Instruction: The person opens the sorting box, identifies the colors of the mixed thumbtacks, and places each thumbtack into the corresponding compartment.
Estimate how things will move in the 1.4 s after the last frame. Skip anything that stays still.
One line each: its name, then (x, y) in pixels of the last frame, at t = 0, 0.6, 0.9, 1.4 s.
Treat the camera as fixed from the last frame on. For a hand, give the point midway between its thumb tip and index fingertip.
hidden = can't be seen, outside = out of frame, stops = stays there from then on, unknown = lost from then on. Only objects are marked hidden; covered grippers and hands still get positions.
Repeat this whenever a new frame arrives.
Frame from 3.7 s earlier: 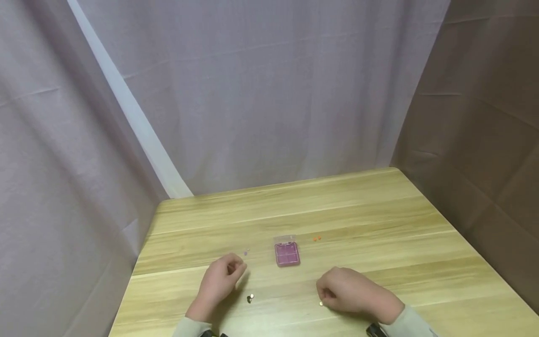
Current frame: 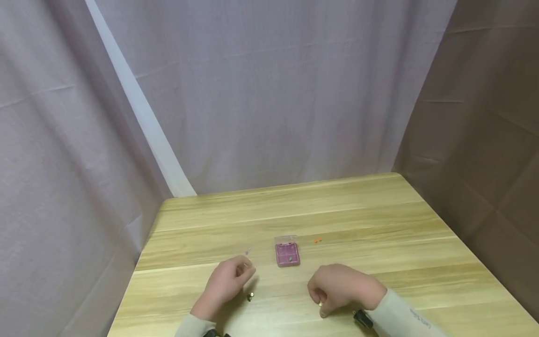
right hand: (331, 307) (330, 299) (329, 297) (318, 271)

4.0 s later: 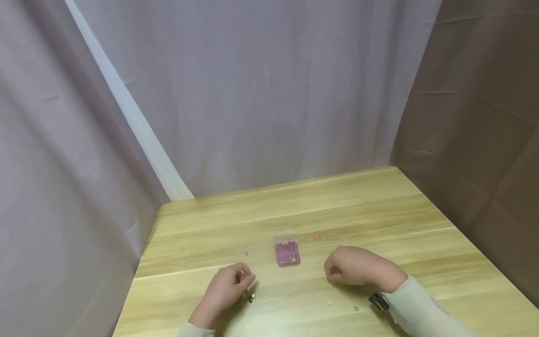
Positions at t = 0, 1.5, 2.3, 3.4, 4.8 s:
green thumbtack: (329, 302) (326, 291) hidden (291, 255) (290, 256)
right hand: (339, 278) (335, 288) (314, 260) (299, 252) (361, 308)

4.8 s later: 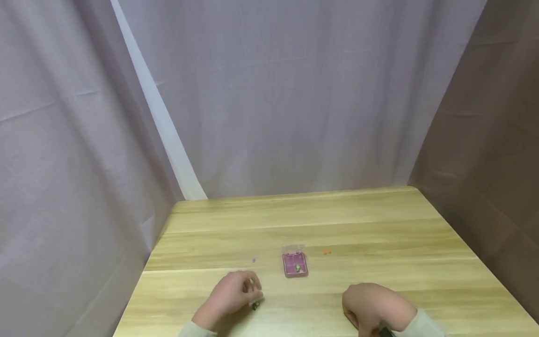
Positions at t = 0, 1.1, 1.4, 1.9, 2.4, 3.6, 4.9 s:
left hand: (271, 292) (273, 291) (274, 289) (273, 289) (274, 290) (274, 290) (266, 303)
right hand: (370, 331) (360, 315) (358, 316) (348, 307) (327, 274) (310, 263) (326, 254)

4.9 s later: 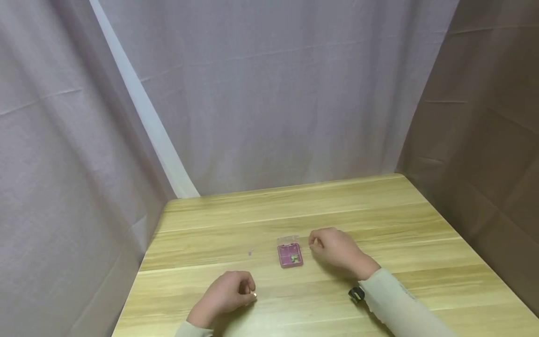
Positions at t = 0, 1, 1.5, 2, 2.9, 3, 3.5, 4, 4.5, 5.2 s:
left hand: (263, 294) (261, 293) (260, 290) (264, 285) (287, 260) (288, 260) (293, 255) stops

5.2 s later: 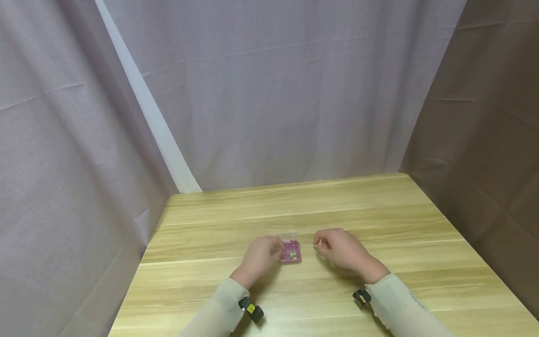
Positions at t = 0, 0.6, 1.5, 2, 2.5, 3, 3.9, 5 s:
gold thumbtack: hidden hidden hidden (255, 285) (254, 285) (253, 284) hidden (287, 254)
left hand: (292, 250) (286, 254) (266, 286) (263, 286) (261, 284) (262, 282) (285, 257) (298, 253)

